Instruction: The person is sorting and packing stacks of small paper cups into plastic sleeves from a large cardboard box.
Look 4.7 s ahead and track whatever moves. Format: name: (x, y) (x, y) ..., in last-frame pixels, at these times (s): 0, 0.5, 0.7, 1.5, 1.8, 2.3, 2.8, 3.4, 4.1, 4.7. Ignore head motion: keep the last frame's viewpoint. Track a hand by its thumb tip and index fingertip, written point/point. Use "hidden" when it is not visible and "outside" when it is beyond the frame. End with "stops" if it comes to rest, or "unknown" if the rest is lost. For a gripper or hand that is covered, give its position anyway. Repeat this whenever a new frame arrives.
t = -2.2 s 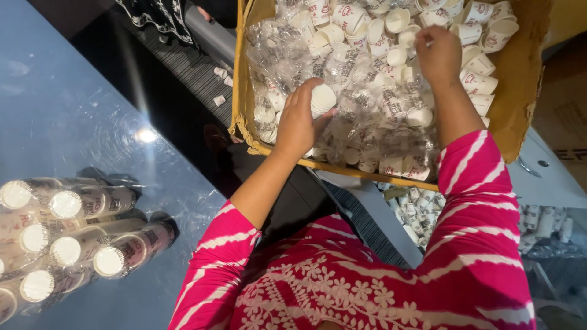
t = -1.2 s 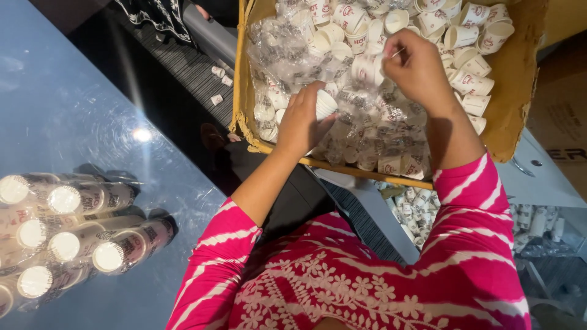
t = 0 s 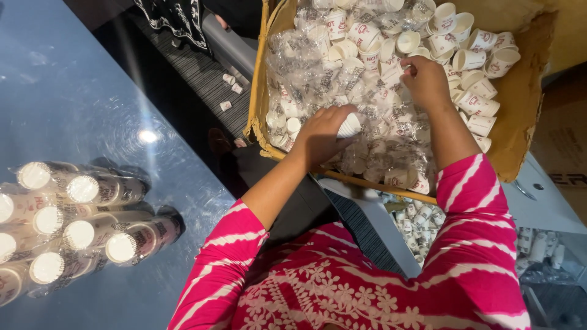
stack of white paper cups: (346, 126) (333, 124) (342, 126) (345, 117) (347, 123) (349, 127) (343, 117) (346, 113) (344, 111) (345, 116)
white paper cup with red print: (393, 70) (341, 112) hidden hidden hidden hidden hidden hidden hidden hidden
white paper cup with red print: hidden hidden (384, 79) (369, 95) hidden hidden hidden hidden hidden hidden
white paper cup with red print: hidden hidden hidden hidden (393, 81) (400, 75) (361, 94) hidden hidden hidden
left hand: (354, 139)/(353, 109) (350, 130)/(330, 87) (347, 139)/(342, 104) (352, 139)/(339, 103) (358, 140)/(340, 100) (359, 143)/(345, 103) (355, 131)/(333, 89) (354, 126)/(347, 99) (351, 128)/(343, 86) (353, 131)/(346, 95)
right hand: (403, 77)/(403, 62) (346, 123)/(339, 114) (383, 84)/(381, 73) (375, 107)/(374, 82) (388, 87)/(396, 78) (405, 83)/(405, 75) (374, 101)/(375, 94) (358, 113)/(353, 91) (373, 97)/(373, 76) (397, 90)/(394, 76)

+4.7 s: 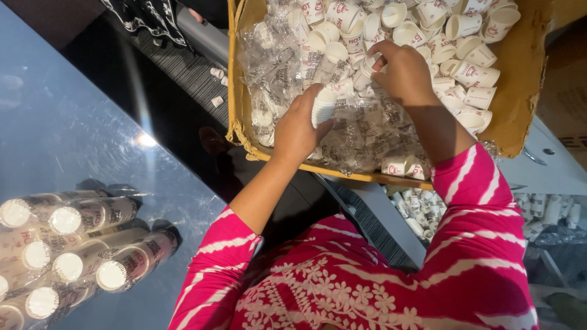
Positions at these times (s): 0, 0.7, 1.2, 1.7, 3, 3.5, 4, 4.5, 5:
stack of white paper cups: (322, 108) (329, 110) (333, 114) (329, 119) (329, 115) (304, 96) (305, 96) (316, 101) (322, 106)
white paper cup with red print: hidden hidden hidden hidden hidden (388, 46) (335, 48) hidden hidden
left hand: (333, 122)/(319, 86) (333, 129)/(328, 87) (335, 134)/(329, 86) (330, 134)/(321, 81) (336, 138)/(331, 90) (326, 113)/(293, 71) (316, 111)/(290, 67) (325, 116)/(309, 76) (327, 128)/(317, 78)
right hand: (377, 72)/(371, 57) (423, 23)/(430, 7) (456, 42)/(468, 22) (334, 92)/(333, 85) (408, 36)/(409, 44) (386, 38)/(390, 36) (349, 53)/(349, 41) (354, 60)/(357, 55) (366, 48)/(350, 36)

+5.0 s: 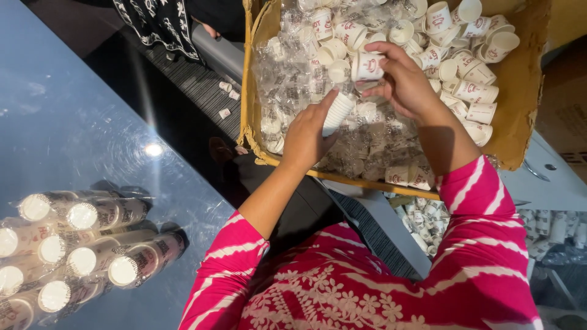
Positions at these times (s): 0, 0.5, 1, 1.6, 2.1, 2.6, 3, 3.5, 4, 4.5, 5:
stack of white paper cups: (336, 115) (334, 113) (334, 109) (346, 120) (344, 123) (338, 113) (341, 109) (336, 107) (333, 109) (336, 110) (339, 109)
white paper cup with red print: (368, 66) (350, 82) (336, 91) hidden hidden hidden hidden hidden hidden hidden hidden
white paper cup with red print: hidden hidden (364, 66) (376, 77) hidden hidden hidden hidden hidden hidden hidden
white paper cup with red print: hidden hidden hidden hidden (371, 105) (376, 71) (350, 91) hidden hidden hidden hidden
white paper cup with red print: hidden hidden hidden hidden hidden hidden hidden hidden hidden (360, 76) (374, 64)
left hand: (339, 136)/(333, 88) (349, 135)/(325, 82) (352, 142)/(321, 87) (354, 148)/(339, 88) (346, 147)/(344, 101) (342, 142)/(340, 89) (342, 137)/(331, 86) (336, 133)/(324, 84) (337, 135)/(326, 83) (336, 139)/(328, 82) (339, 135)/(334, 81)
right hand: (380, 61)/(365, 49) (352, 94)/(360, 77) (361, 79)/(365, 59) (394, 63)/(394, 52) (373, 117)/(371, 100) (386, 72)/(390, 40) (371, 80)/(368, 55) (392, 47)/(391, 41) (367, 61)/(365, 55) (355, 86)/(364, 47) (368, 73)/(379, 45)

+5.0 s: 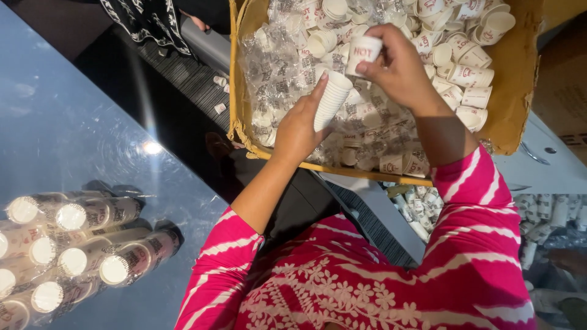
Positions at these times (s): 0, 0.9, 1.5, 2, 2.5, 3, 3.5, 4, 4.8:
stack of white paper cups: (330, 103) (321, 105) (342, 69) (360, 43) (307, 22) (156, 165) (164, 189) (162, 229) (181, 236)
clear plastic sleeve: hidden hidden hidden (285, 103) (234, 174) (205, 269) (189, 281) (184, 274) (204, 257)
left hand: (332, 129)/(324, 75) (343, 131)/(305, 69) (283, 94)/(262, 77) (277, 100)/(274, 96) (220, 194)/(216, 187) (176, 266)/(172, 252) (176, 261)/(174, 246) (191, 270)/(190, 255) (193, 259)/(192, 245)
right hand: (357, 65)/(368, 36) (332, 101)/(318, 60) (333, 95)/(361, 23) (342, 69)/(391, 5) (278, 83)/outside (161, 227)/(198, 89) (190, 219)/(175, 151) (217, 253)/(159, 210) (195, 217)/(169, 221)

